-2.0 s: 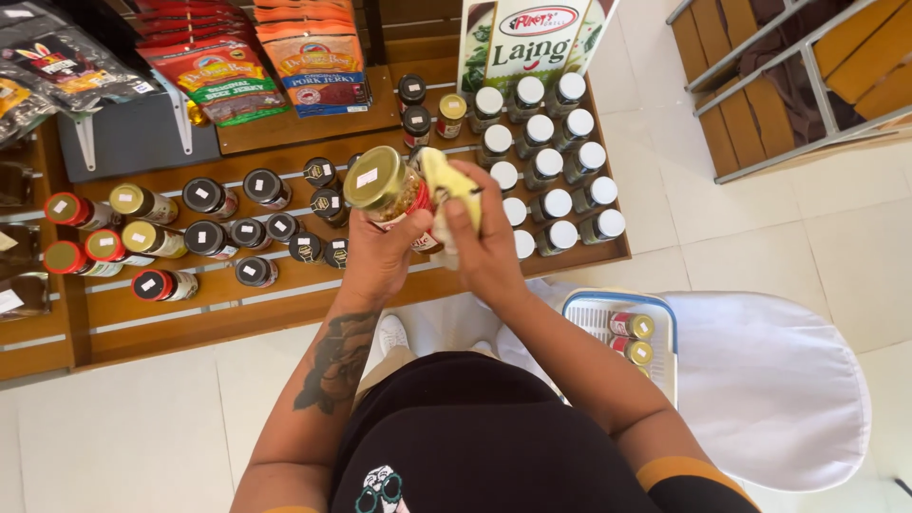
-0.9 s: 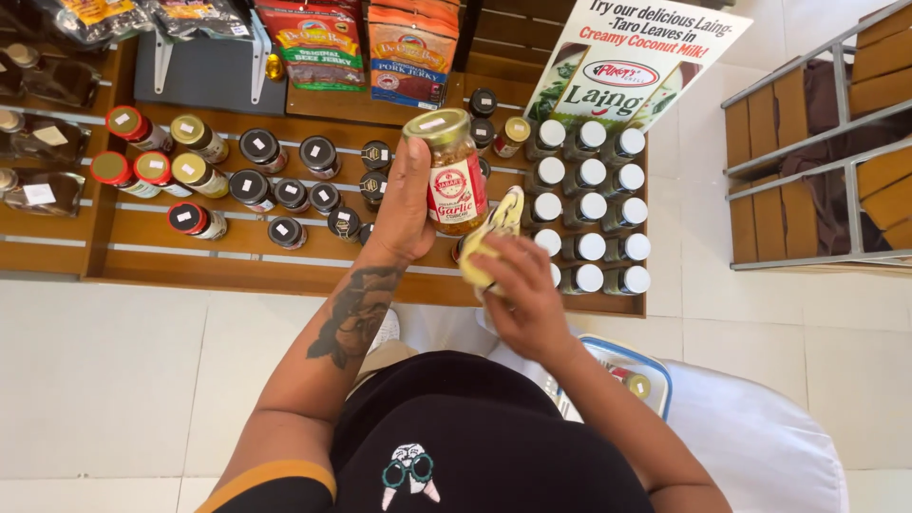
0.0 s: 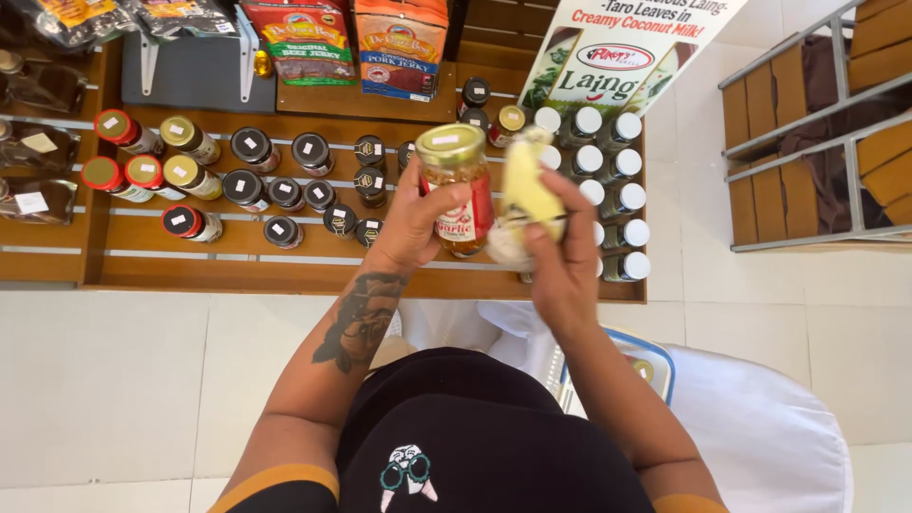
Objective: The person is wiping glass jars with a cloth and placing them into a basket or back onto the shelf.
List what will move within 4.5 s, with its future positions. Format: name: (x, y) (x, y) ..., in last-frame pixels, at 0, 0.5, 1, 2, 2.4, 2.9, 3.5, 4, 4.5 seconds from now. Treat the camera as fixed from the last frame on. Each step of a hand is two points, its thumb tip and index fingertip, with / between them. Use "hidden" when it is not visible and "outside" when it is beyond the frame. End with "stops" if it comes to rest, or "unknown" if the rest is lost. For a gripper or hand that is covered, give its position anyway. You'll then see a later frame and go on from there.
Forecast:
yellow patterned cloth: (522, 197) (492, 283) (505, 259) (498, 238) (498, 259) (563, 226) (537, 266) (514, 282) (543, 250)
gold-lidded garlic jar with red label: (456, 188) (476, 198) (480, 177) (451, 179) (447, 172) (446, 201) (484, 230) (500, 245) (533, 216)
left hand: (461, 189)/(460, 147) (491, 222)/(485, 159) (510, 220)/(476, 135) (458, 193)/(456, 147) (464, 188)/(449, 140) (428, 189)/(462, 178) (456, 205)/(483, 199) (474, 214)/(496, 229) (485, 211)/(489, 220)
right hand: (540, 223)/(553, 176) (518, 216)/(479, 207) (513, 232)/(517, 190) (489, 245)/(507, 195) (516, 237)/(493, 207) (638, 188)/(573, 174) (503, 257)/(507, 165) (489, 266)/(510, 216) (524, 230)/(551, 198)

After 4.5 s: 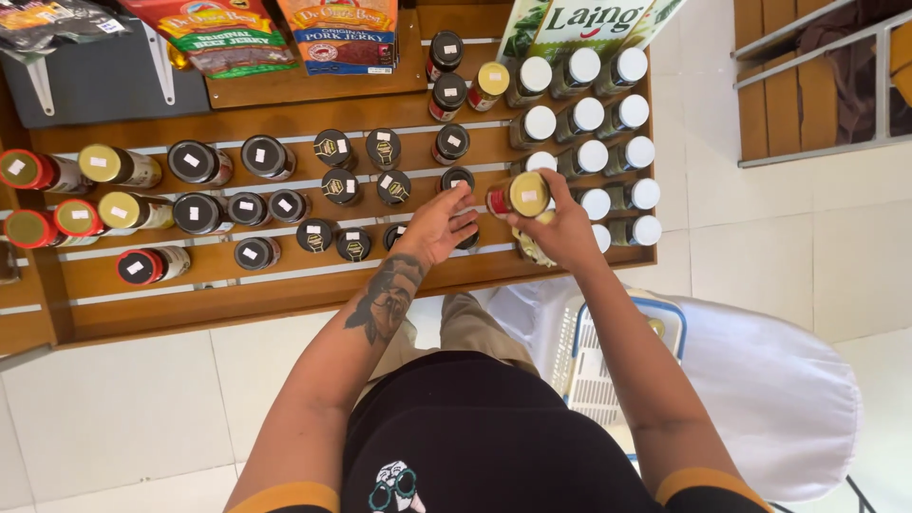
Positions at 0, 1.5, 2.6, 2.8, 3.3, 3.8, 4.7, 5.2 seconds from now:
yellow patterned cloth: (534, 242) (494, 173) (470, 195) (487, 233) (575, 300) (652, 354) (641, 360) (681, 327)
gold-lidded garlic jar with red label: (519, 195) (466, 140) (499, 117) stops
gold-lidded garlic jar with red label: hidden hidden (640, 359) (640, 359) (640, 359) (640, 359) (630, 354) (654, 324)
left hand: (460, 187)/(468, 191) (459, 159)/(464, 141) (455, 180)/(460, 169) (482, 219)/(480, 208) (584, 297)/(570, 280) (639, 345)/(622, 331) (610, 352)/(604, 329) (636, 347)/(654, 306)
right hand: (510, 221)/(539, 172) (474, 156)/(471, 116) (466, 199)/(470, 171) (485, 236)/(487, 216) (575, 301)/(579, 289) (642, 348)/(657, 346) (626, 357)/(652, 354) (657, 339)/(682, 307)

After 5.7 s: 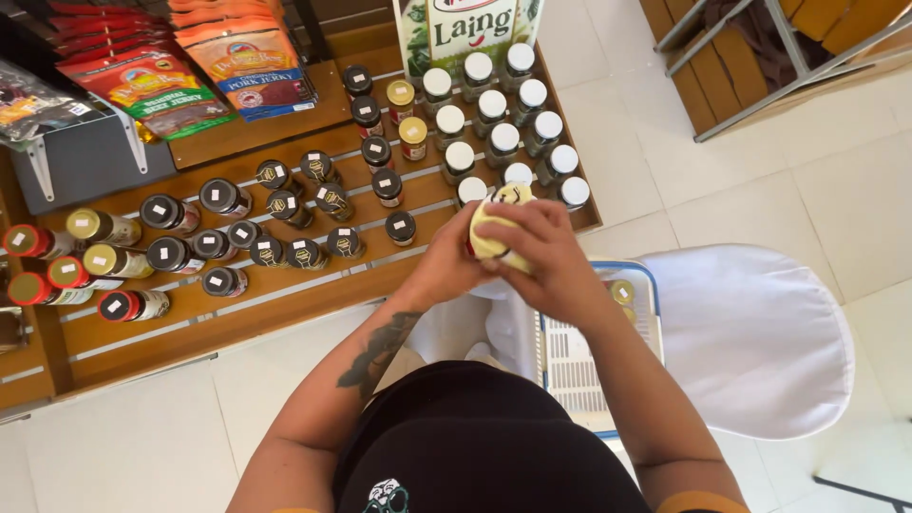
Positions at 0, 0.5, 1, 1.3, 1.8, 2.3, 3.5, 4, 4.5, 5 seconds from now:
yellow patterned cloth: (499, 231) (472, 209) (443, 243) (462, 248) (443, 298) (381, 232) (447, 292) (459, 267) (447, 228) (451, 210)
gold-lidded garlic jar with red label: (482, 237) (432, 224) (424, 203) (408, 210) (381, 210) (360, 183) (359, 215) (427, 227) (430, 197) (420, 175)
left hand: (508, 268)/(502, 210) (460, 250)/(451, 189) (441, 240)/(428, 178) (434, 245)/(417, 180) (413, 237)/(393, 174) (323, 192)/(388, 170) (390, 254)/(364, 193) (437, 255)/(423, 206) (430, 223)/(419, 178) (409, 232)/(406, 204)
right hand: (490, 264)/(486, 228) (465, 232)/(474, 184) (441, 272)/(441, 234) (461, 239)/(460, 202) (458, 242)/(434, 228) (378, 295)/(355, 256) (455, 290)/(434, 264) (427, 260)/(438, 195) (427, 219)/(430, 172) (421, 192)/(427, 157)

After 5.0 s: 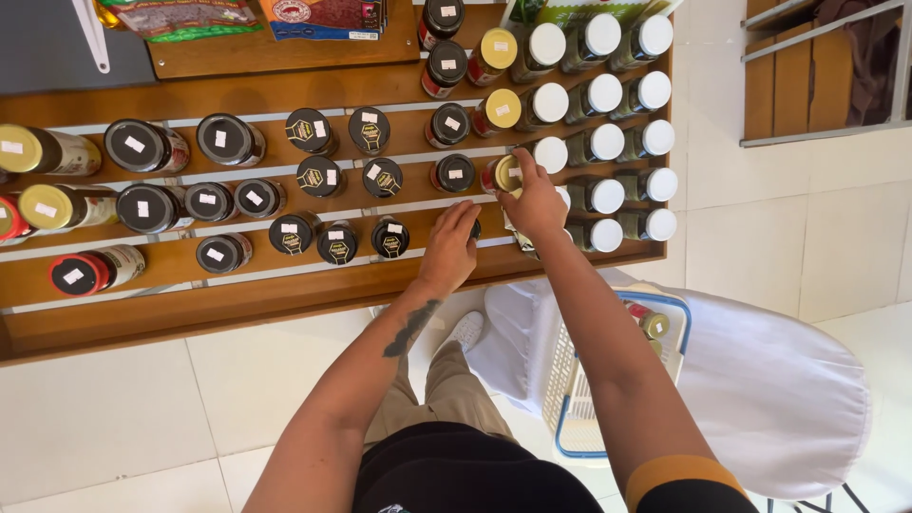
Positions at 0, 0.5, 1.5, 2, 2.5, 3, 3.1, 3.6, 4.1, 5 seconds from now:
yellow patterned cloth: (533, 232) (520, 228) (582, 297) (621, 335) (647, 328) (671, 362) (679, 371) (734, 472) (608, 503) outside
gold-lidded garlic jar with red label: (654, 348) (654, 348) (654, 348) (654, 348) (638, 325) (654, 351) (657, 358) (662, 427) (619, 447) outside
left hand: (470, 242)/(476, 208) (471, 230)/(474, 197) (579, 284)/(587, 266) (627, 324)/(643, 308) (626, 336)/(638, 320) (622, 349)/(637, 321) (639, 372)/(654, 320) (678, 406)/(669, 364) (563, 408)/(641, 386) outside/(688, 457)
right hand: (500, 198)/(518, 151) (495, 190)/(509, 144) (592, 283)/(580, 272) (643, 320)/(629, 317) (631, 327)/(663, 324) (655, 363)/(682, 347) (662, 378)/(687, 354) (721, 466)/(721, 398) outside outside/(689, 451)

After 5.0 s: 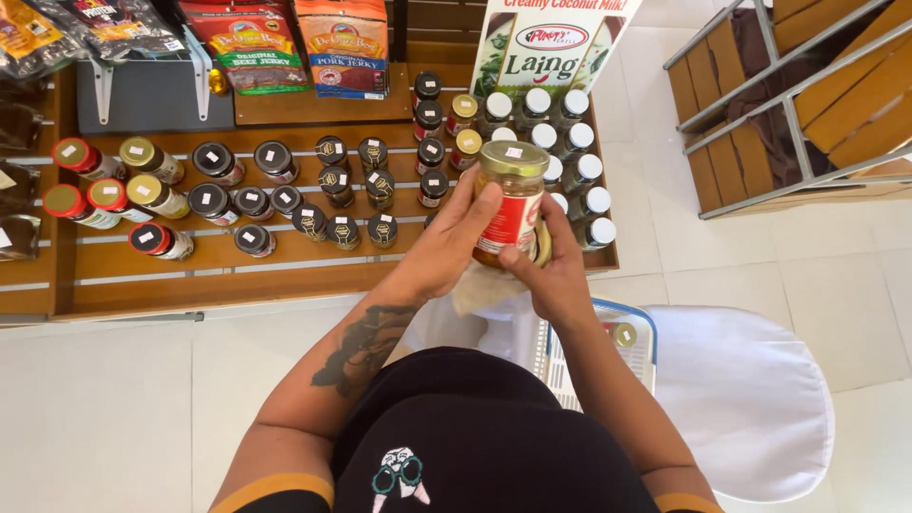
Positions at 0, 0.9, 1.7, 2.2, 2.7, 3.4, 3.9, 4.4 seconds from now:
yellow patterned cloth: (496, 282) (518, 292) (515, 293) (517, 295) (515, 296) (515, 286) (524, 299) (509, 294)
gold-lidded garlic jar with red label: (509, 202) (533, 215) (533, 215) (531, 213) (527, 217) (511, 209) (481, 219) (477, 224)
left hand: (489, 190)/(506, 159) (508, 209)/(528, 171) (502, 226)/(519, 174) (499, 259)/(517, 171) (504, 244)/(515, 175) (522, 225)/(522, 180) (463, 200)/(503, 187) (483, 232)/(504, 193)
right hand: (508, 250)/(526, 192) (526, 265)/(549, 199) (528, 264)/(546, 202) (533, 254)/(542, 200) (527, 261)/(541, 204) (501, 262)/(535, 208) (537, 253)/(535, 220) (504, 274)/(516, 231)

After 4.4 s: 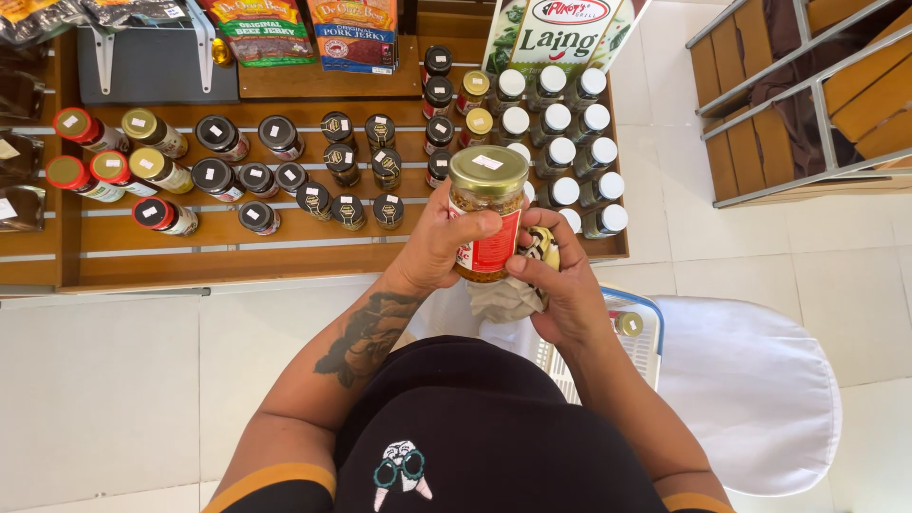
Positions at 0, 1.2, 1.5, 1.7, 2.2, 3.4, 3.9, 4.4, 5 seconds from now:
yellow patterned cloth: (516, 285) (511, 284) (512, 292) (511, 295) (509, 287) (505, 292) (511, 297) (513, 261) (513, 285)
gold-lidded garlic jar with red label: (486, 211) (477, 212) (486, 223) (490, 226) (480, 213) (477, 220) (487, 230) (492, 198) (559, 210)
left hand: (492, 220)/(515, 179) (477, 213)/(504, 184) (489, 233)/(508, 186) (497, 239)/(512, 189) (483, 216)/(505, 183) (478, 226)/(504, 192) (492, 242)/(511, 194) (498, 193)/(490, 159) (522, 253)/(532, 180)
right hand: (512, 264)/(525, 220) (501, 268)/(516, 220) (511, 259)/(521, 229) (519, 252)/(524, 232) (515, 254)/(516, 220) (505, 267)/(512, 231) (512, 257)/(514, 229) (495, 249)/(511, 196) (569, 248)/(527, 202)

